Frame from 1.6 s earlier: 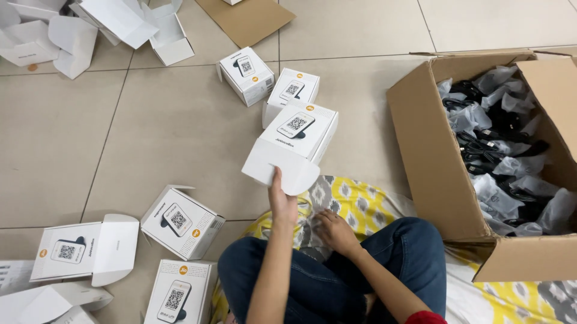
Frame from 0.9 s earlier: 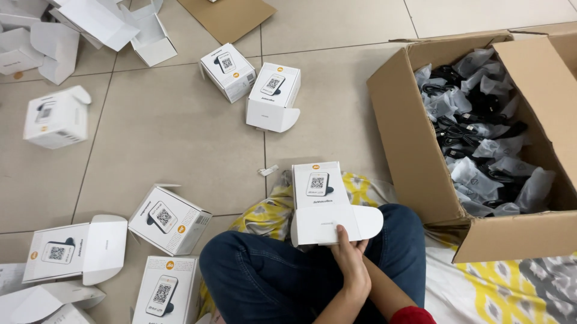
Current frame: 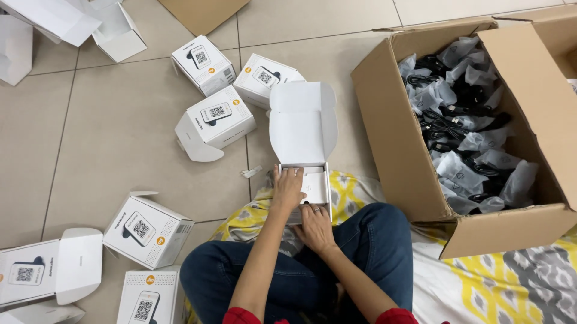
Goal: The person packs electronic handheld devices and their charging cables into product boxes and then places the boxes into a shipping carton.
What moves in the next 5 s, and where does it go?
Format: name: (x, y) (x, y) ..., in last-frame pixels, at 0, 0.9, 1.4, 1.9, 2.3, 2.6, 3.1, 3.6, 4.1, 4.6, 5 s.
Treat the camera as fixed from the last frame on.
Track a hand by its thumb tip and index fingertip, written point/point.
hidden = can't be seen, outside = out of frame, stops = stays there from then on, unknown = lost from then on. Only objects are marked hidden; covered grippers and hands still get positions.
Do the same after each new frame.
coiled black charging cable: hidden hidden hidden hidden hidden hidden hidden hidden (450, 142) (285, 187) (298, 193)
charger in translucent plastic wrap: hidden hidden hidden hidden (444, 155) (444, 155) (444, 155) (438, 156) (446, 149) (459, 150) (319, 194)
left hand: (305, 196)/(300, 168) (301, 201)/(298, 197) (299, 208)/(302, 203) (305, 204)/(310, 195) (413, 189)/(413, 179) (452, 175)/(443, 168) (426, 169)/(420, 163) (422, 175)/(415, 167) (451, 159)/(460, 147) (273, 188)/(276, 183) (280, 189)/(276, 179)
right hand: (294, 226)/(302, 206) (298, 224)/(306, 223) (300, 224)/(306, 217) (303, 227)/(307, 222) (455, 150)/(462, 144) (432, 174)/(456, 157) (448, 172)/(454, 164) (442, 173)/(448, 167) (432, 161)/(443, 152) (435, 162)/(450, 160) (329, 204)/(326, 186)

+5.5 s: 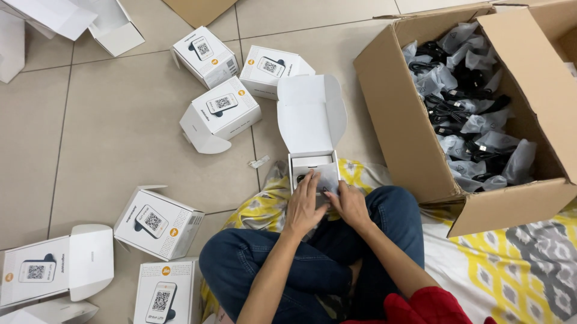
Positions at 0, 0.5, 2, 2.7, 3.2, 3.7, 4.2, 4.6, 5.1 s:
coiled black charging cable: (304, 179) (310, 175) (317, 168) (313, 167) (313, 167) hidden hidden hidden hidden
charger in translucent plastic wrap: (325, 178) (321, 183) (311, 169) (311, 167) (311, 167) hidden hidden hidden hidden
left hand: (328, 205)/(317, 172) (323, 200)/(309, 176) (308, 179)/(295, 151) (314, 190)/(309, 185) (310, 172)/(304, 174) (316, 167)/(313, 155) (301, 164)/(300, 157) (294, 145)/(281, 129) (306, 190)/(302, 178)
right hand: (327, 194)/(339, 187) (322, 198)/(329, 183) (312, 198)/(319, 187) (314, 198)/(334, 167) (311, 200)/(339, 166) (312, 199)/(330, 170) (315, 197)/(332, 171) (314, 195)/(323, 188) (318, 195)/(327, 186)

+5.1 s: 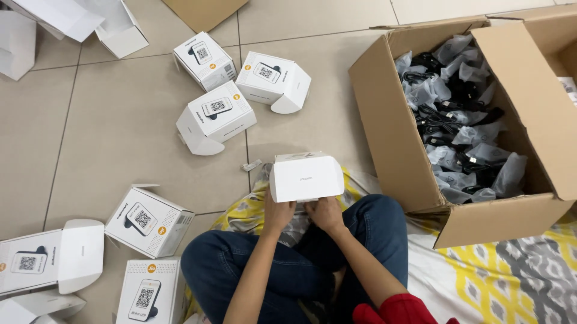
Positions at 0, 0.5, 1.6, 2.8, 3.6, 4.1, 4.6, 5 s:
left hand: (294, 199)/(290, 186) (286, 202)/(251, 182) (279, 192)/(269, 181) (283, 193)/(268, 179) (291, 195)/(272, 199) (291, 202)/(280, 221) (301, 222)/(283, 196) (301, 224)/(281, 201)
right hand: (306, 204)/(317, 195) (327, 188)/(338, 171) (331, 190)/(331, 185) (310, 180)/(323, 158) (319, 199)/(326, 184) (312, 198)/(331, 194) (302, 208)/(317, 194) (302, 205)/(320, 196)

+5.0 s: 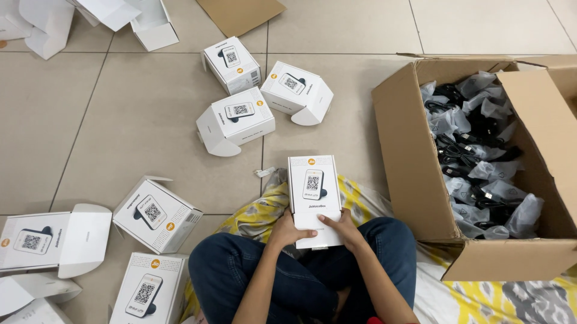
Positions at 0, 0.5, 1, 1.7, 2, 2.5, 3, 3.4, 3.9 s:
white product box with QR device picture: (315, 193) (314, 192) (315, 189) (317, 190) (316, 189) (321, 188) (423, 235) outside outside
left hand: (316, 234)/(298, 209) (313, 233)/(300, 210) (313, 229)/(298, 203) (301, 227)/(293, 211) (312, 208)/(288, 210) (306, 206)/(303, 208) (395, 277)/(379, 228) outside outside
right hand: (320, 216)/(337, 210) (322, 215)/(330, 211) (319, 219)/(329, 208) (320, 227)/(328, 224) (319, 223)/(331, 219) (341, 208)/(335, 209) (437, 300)/(463, 267) outside outside

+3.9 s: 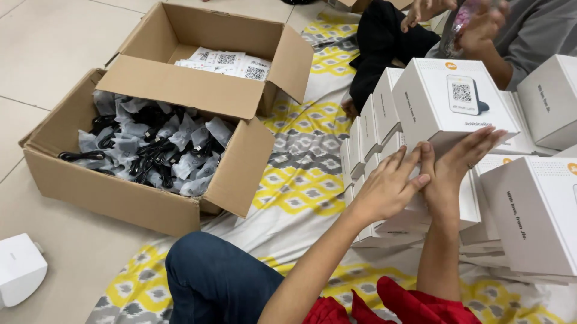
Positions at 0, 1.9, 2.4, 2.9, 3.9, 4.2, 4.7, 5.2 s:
white product box with QR device picture: outside outside outside outside outside outside outside (94, 306)

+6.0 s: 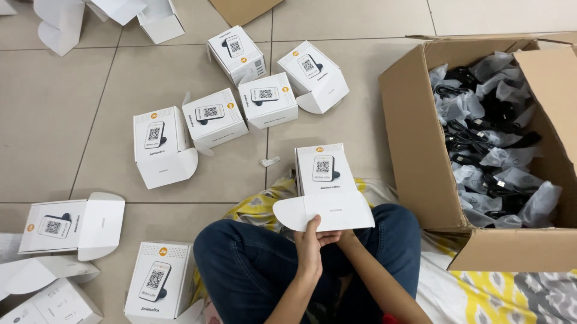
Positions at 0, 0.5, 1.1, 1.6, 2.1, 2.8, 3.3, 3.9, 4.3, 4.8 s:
white product box with QR device picture: (325, 176) (327, 169) (324, 170) (319, 191) stops
coiled black charging cable: hidden hidden hidden hidden hidden (457, 141) (457, 141) (457, 141) (459, 140) (475, 132)
charger in translucent plastic wrap: hidden hidden hidden (464, 164) (464, 164) (464, 164) (464, 164) (464, 164) (461, 155) (474, 144)
left hand: (315, 214)/(324, 213) (327, 177)/(317, 158) (313, 182)/(321, 149) (312, 207)/(314, 206) (311, 202)/(313, 202) (478, 187)/(477, 177) (456, 194)/(453, 194) (469, 188)/(466, 189) (469, 194)/(464, 193) (425, 195)/(416, 170)
right hand: (320, 212)/(321, 202) (315, 211)/(321, 191) (317, 203)/(317, 197) (318, 227)/(313, 220) (318, 226)/(316, 220) (487, 166)/(490, 159) (453, 170)/(455, 164) (464, 150)/(465, 151) (463, 159)/(460, 160) (470, 150)/(475, 144)

